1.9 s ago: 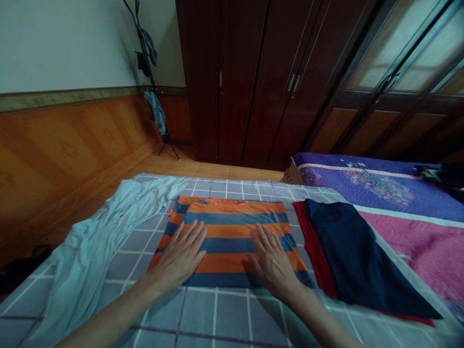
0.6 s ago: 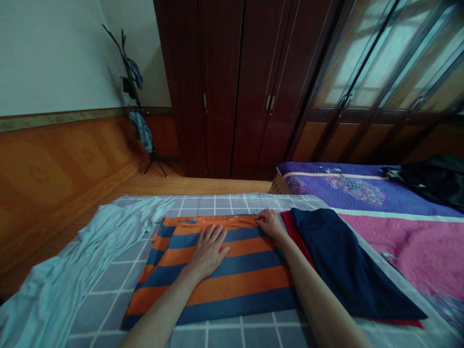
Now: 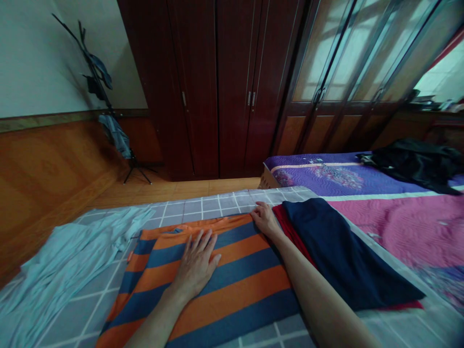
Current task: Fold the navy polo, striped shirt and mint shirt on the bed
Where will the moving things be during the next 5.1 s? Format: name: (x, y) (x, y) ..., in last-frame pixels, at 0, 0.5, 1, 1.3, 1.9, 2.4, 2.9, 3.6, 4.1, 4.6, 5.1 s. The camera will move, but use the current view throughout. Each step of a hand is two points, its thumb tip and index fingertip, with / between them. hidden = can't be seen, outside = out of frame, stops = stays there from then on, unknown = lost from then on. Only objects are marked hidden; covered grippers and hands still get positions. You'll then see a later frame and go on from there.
left hand: (218, 255)/(217, 236) (218, 255)/(217, 235) (218, 255)/(217, 235) (218, 255)/(217, 236) (218, 255)/(217, 236) (218, 255)/(217, 236) (155, 230)/(160, 231) (160, 231)/(163, 235) (156, 230)/(157, 235) (166, 230)/(165, 233) (174, 236)/(172, 223)
right hand: (252, 213)/(251, 217) (251, 214)/(251, 218) (248, 219)/(247, 221) (250, 211)/(256, 221) (252, 211)/(255, 220) (253, 216)/(256, 223) (244, 217)/(243, 219) stops

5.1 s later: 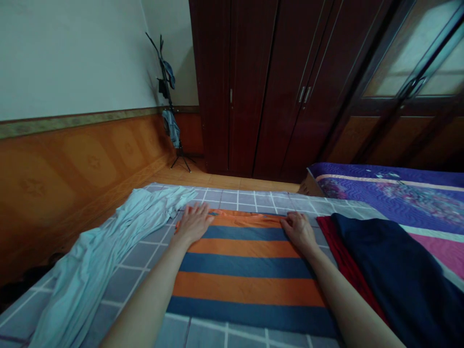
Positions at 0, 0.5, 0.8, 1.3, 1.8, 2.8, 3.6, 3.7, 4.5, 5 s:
orange and blue striped shirt: (244, 262) (241, 262) (241, 262) (241, 262) (241, 262) (240, 261) (207, 253) (207, 253) (206, 258) (203, 256)
left hand: (212, 220)/(212, 208) (224, 224)/(226, 210) (224, 230)/(221, 214) (210, 260)/(212, 235) (200, 295)/(211, 265) (164, 243)/(169, 233) (166, 243)/(171, 233) (166, 242)/(171, 233) (172, 254)/(176, 236) (166, 255)/(174, 248)
right hand: (283, 219)/(284, 224) (279, 217)/(277, 216) (260, 232)/(262, 216) (265, 228)/(272, 213) (275, 276)/(281, 249) (313, 279)/(306, 281) (164, 275)/(161, 269) (164, 275)/(161, 269) (179, 214)/(190, 213) (180, 214)/(183, 216)

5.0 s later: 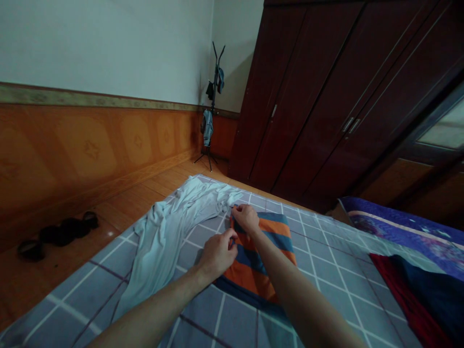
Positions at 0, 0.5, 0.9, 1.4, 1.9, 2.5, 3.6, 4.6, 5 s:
left hand: (232, 245)/(237, 241) (234, 246)/(235, 236) (229, 247)/(235, 238) (226, 250)/(233, 241) (253, 284)/(261, 261) (266, 337)/(289, 304) outside/(331, 329) (297, 311)/(295, 279) (300, 309)/(302, 275)
right hand: (235, 210)/(236, 213) (237, 275)/(232, 265) (250, 297)/(248, 308) (258, 301)/(255, 306) (269, 310)/(266, 307) (289, 291)/(287, 298) (289, 231)/(276, 229) (250, 228)/(249, 216) (237, 226)/(237, 214)

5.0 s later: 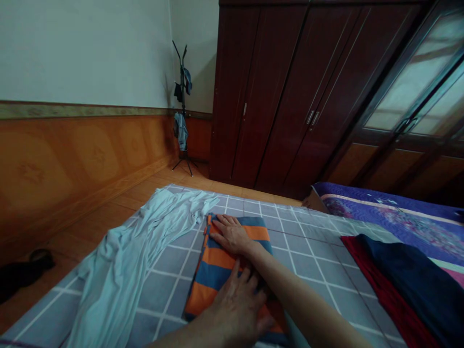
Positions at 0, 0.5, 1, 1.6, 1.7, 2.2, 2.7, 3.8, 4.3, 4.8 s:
orange and blue striped shirt: (232, 268) (232, 268) (232, 268) (232, 268) (232, 268) (232, 268) (232, 268) (238, 272) (235, 267) (339, 325)
left hand: (281, 324)/(281, 281) (282, 321)/(282, 275) (280, 325)/(280, 283) (280, 326)/(279, 282) (279, 326)/(277, 282) (279, 326)/(276, 285) (253, 276)/(253, 249) (216, 236)/(211, 241) (222, 239)/(214, 217) unknown
right hand: (212, 237)/(212, 224) (203, 240)/(207, 220) (214, 247)/(215, 229) (217, 231)/(221, 214) (224, 240)/(226, 221) (246, 228)/(250, 213) (258, 292)/(257, 258) (283, 318)/(272, 315) (287, 329)/(270, 305) outside

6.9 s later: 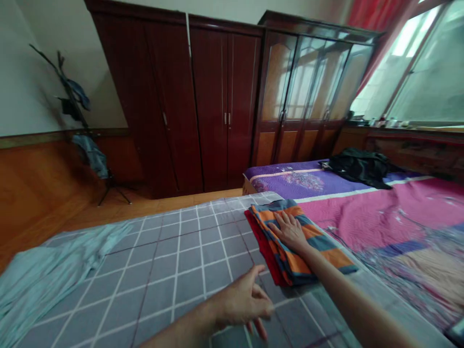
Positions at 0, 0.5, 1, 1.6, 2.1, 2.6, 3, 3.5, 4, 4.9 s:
mint shirt: (51, 273) (51, 273) hidden outside (85, 292) (98, 280) (25, 242) (40, 299) (69, 301) (60, 316)
left hand: (271, 316)/(267, 269) (90, 281)/(92, 264) (50, 292)/(57, 292) (80, 290)/(92, 281) (167, 268)/(165, 277) (115, 307)/(124, 301) outside (142, 288)/(140, 270) (148, 297)/(163, 309) (107, 295)/(109, 300)
right hand: (271, 225)/(274, 215) (269, 245)/(266, 237) unknown

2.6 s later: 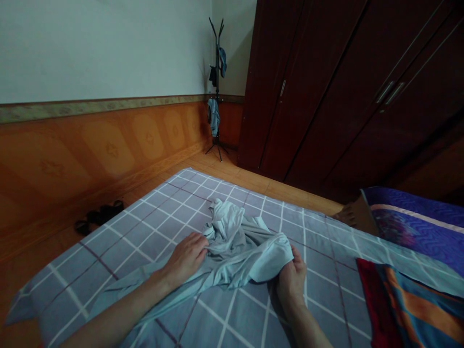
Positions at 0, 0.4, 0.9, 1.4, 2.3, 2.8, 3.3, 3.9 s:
mint shirt: (214, 258) (201, 251) (186, 258) (195, 258) (192, 280) (191, 274) (188, 268) (188, 280)
left hand: (204, 250)/(209, 249) (163, 193)/(163, 189) (225, 259)/(226, 241) (232, 285)/(238, 303) (203, 240)/(204, 244) (192, 235)/(192, 237) (166, 226)/(166, 223) (166, 223)/(164, 221)
right hand: (278, 246)/(279, 245) (280, 246)/(281, 243) (239, 279)/(233, 258) (248, 255)/(246, 239) (237, 295)/(234, 292) (230, 269)/(229, 259) (245, 277)/(238, 278) (207, 343)/outside

